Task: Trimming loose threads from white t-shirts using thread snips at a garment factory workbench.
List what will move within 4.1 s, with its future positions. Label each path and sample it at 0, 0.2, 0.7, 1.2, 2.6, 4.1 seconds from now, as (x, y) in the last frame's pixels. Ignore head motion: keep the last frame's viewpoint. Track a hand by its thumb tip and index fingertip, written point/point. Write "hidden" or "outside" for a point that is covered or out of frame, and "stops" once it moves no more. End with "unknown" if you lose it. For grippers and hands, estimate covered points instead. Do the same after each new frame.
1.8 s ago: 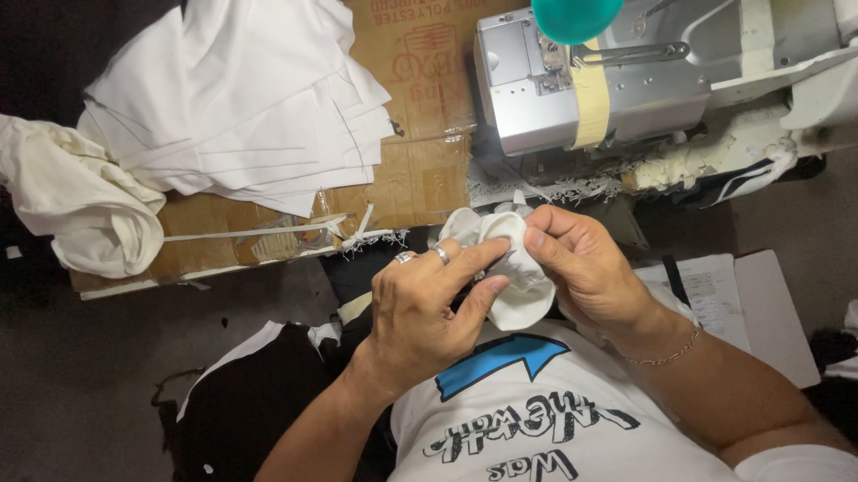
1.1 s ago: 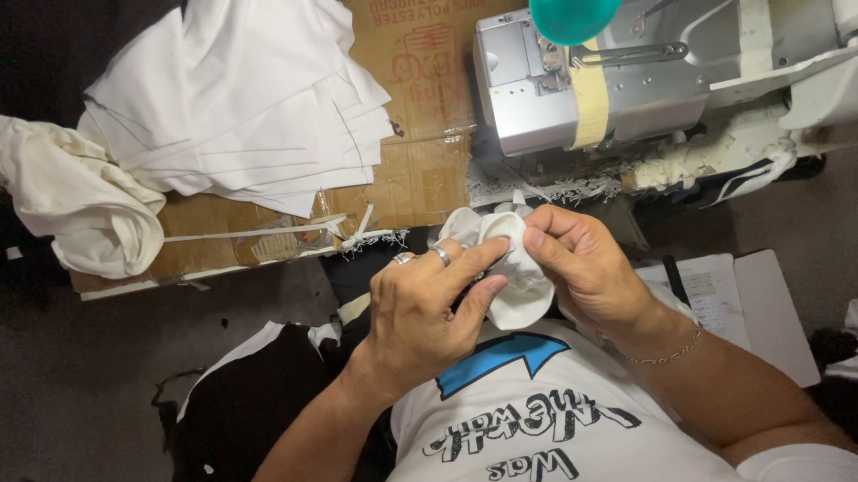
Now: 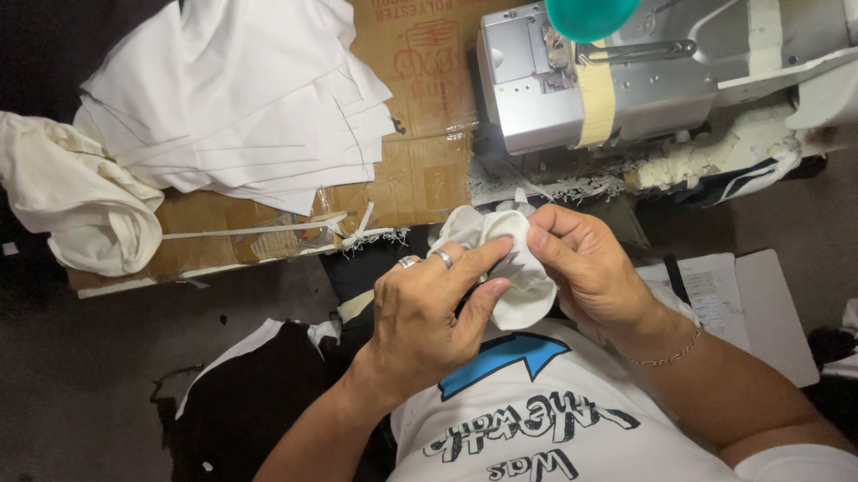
left hand: (503, 282)/(512, 248) (504, 279)/(510, 246) (504, 280)/(510, 247) (499, 279)/(489, 241) (490, 284)/(483, 241) (484, 240)/(473, 263)
right hand: (530, 232)/(522, 244) (529, 233)/(521, 245) (529, 234)/(521, 246) (532, 231)/(523, 245) (519, 243)/(505, 226) (525, 275)/(519, 225)

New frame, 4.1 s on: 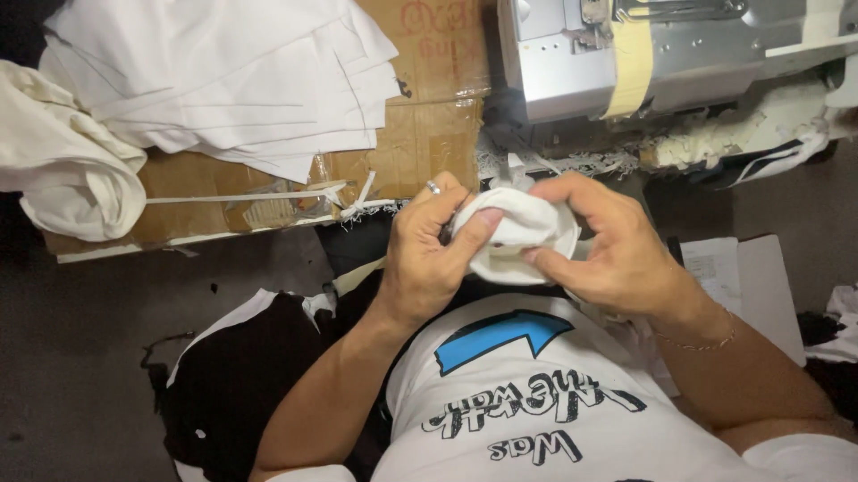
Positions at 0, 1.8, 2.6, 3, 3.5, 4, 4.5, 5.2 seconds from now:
cream-white t-shirt with red logo: (70, 161) (26, 94) (39, 279) (284, 121) (313, 127) (326, 129) (327, 115) (313, 114)
dark metal thread snips: hidden hidden hidden hidden (13, 99) (295, 171) hidden hidden
left hand: (491, 213)/(476, 237) (146, 56)/(146, 80) outside (0, 36)/outside (92, 90)/(50, 76) (310, 163)/(284, 147) (323, 195)/(328, 202) (412, 173)/(409, 174)
right hand: (530, 252)/(525, 199) (337, 167)/(291, 97) (422, 270)/(379, 159) (434, 158)/(436, 100) (471, 185)/(473, 172) (470, 180)/(458, 159) (501, 110)/(477, 74) (451, 143)/(448, 59)

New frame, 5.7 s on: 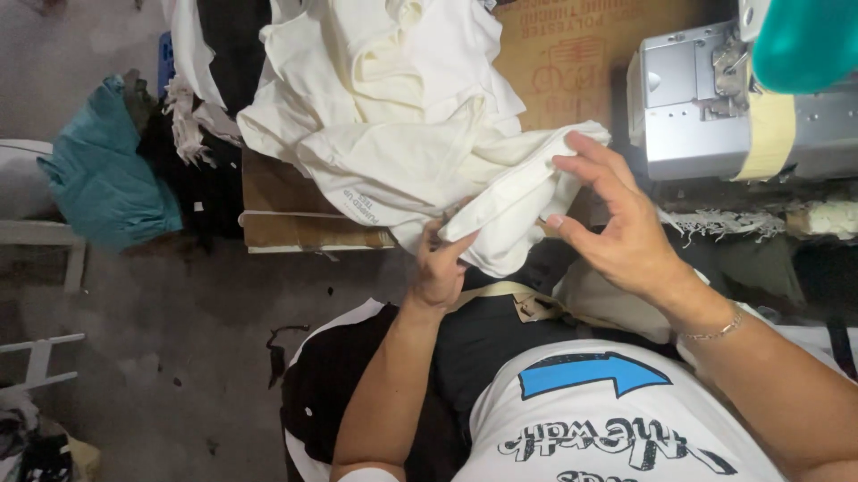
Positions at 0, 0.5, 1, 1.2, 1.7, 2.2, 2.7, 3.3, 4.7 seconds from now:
cream-white t-shirt with red logo: (449, 181) (423, 206) (365, 167) (363, 138) (415, 146) (453, 153) (475, 153) (472, 153) (522, 200)
dark metal thread snips: hidden hidden (134, 47) (169, 48) (244, 51) (330, 54) (493, 230) (515, 225) (456, 203)
left hand: (482, 224)/(469, 210) (349, 165)/(353, 151) (184, 41)/(209, 39) (160, 21)/(187, 2) (243, 29)/(283, 62) (395, 35)/(382, 78) (541, 239)/(510, 214) (535, 225)/(522, 210) (480, 197)/(485, 216)
right hand: (547, 221)/(555, 158) (556, 194)/(547, 184) (566, 199)/(568, 199) (568, 191)/(568, 165) (476, 280)/(472, 232) (496, 214)/(501, 215) (513, 243)/(527, 246) (532, 214)/(532, 216) (600, 207)/(589, 231)

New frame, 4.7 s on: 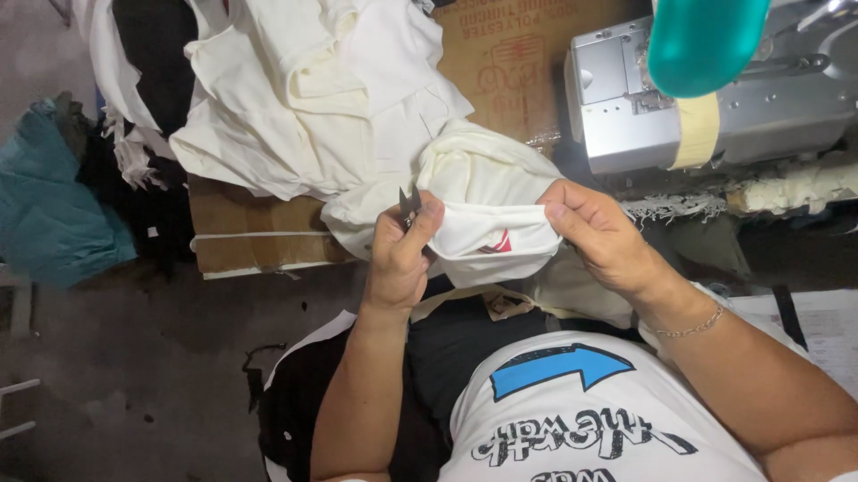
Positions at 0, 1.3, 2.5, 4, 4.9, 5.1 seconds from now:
cream-white t-shirt with red logo: (476, 201) (474, 207) (474, 213) (438, 208) (426, 195) (427, 190)
dark metal thread snips: (409, 209) (409, 179) (338, 220) (379, 219) (428, 226) (427, 227)
left hand: (433, 201)/(440, 219) (443, 179)/(446, 195) (354, 224)/(337, 202) (422, 231)/(411, 184) (455, 224)/(456, 220) (454, 221)/(450, 209)
right hand: (552, 202)/(545, 226) (554, 241)/(545, 264) (569, 243)/(574, 257) (519, 235)/(513, 233) (493, 244)/(485, 243) (488, 244)/(483, 239)

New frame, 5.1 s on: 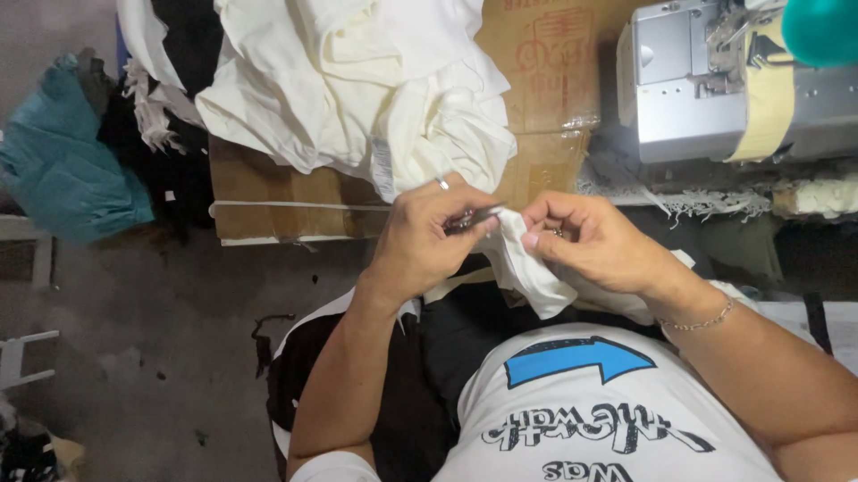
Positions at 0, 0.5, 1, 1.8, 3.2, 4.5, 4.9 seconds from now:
cream-white t-shirt with red logo: (469, 181) (472, 190) (491, 210) (493, 212) (462, 176) (466, 174) (469, 174)
dark metal thread snips: (469, 220) (488, 228) (447, 207) (449, 225) (402, 217) (513, 257) (498, 255)
left hand: (498, 215)/(496, 202) (516, 235)/(492, 232) (469, 212)/(475, 213) (482, 237)/(482, 233) (426, 204)/(435, 196) (542, 271)/(527, 263) (548, 278)/(544, 234)
right hand: (526, 241)/(521, 235) (512, 226)/(510, 219) (564, 208)/(554, 214) (575, 224)/(580, 235) (568, 210)/(574, 198) (551, 237)/(546, 224) (561, 233)/(529, 167)

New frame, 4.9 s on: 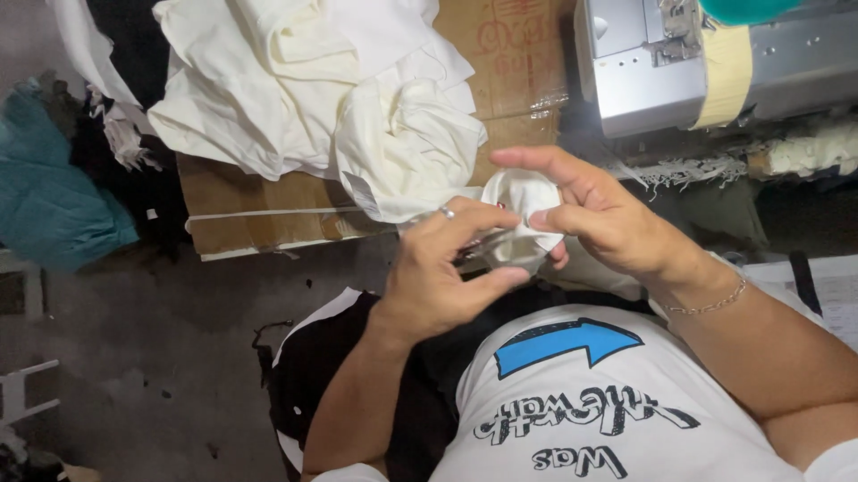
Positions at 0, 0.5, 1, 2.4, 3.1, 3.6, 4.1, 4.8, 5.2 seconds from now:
cream-white t-shirt with red logo: (429, 167) (435, 196) (434, 191) (418, 207) (444, 265) (487, 263) (515, 280) (529, 277) (521, 282)
dark metal thread snips: (469, 249) (392, 236) (390, 236) (321, 193) (361, 287) (408, 262) (394, 260) (409, 260) (459, 243)
left hand: (524, 267)/(514, 222) (425, 246)/(432, 256) (420, 243)/(418, 258) (381, 193)/(335, 151) (398, 291)/(387, 284) (438, 286)/(416, 269) (425, 281)/(400, 280) (459, 290)/(434, 254) (501, 278)/(488, 239)
right hand: (532, 218)/(493, 151) (542, 225)/(551, 261) (553, 230)/(564, 265) (465, 152)/(468, 152) (480, 255)/(453, 193) (536, 290)/(565, 286) (611, 295)/(611, 280) (603, 294)/(598, 268) (522, 286)/(506, 240)

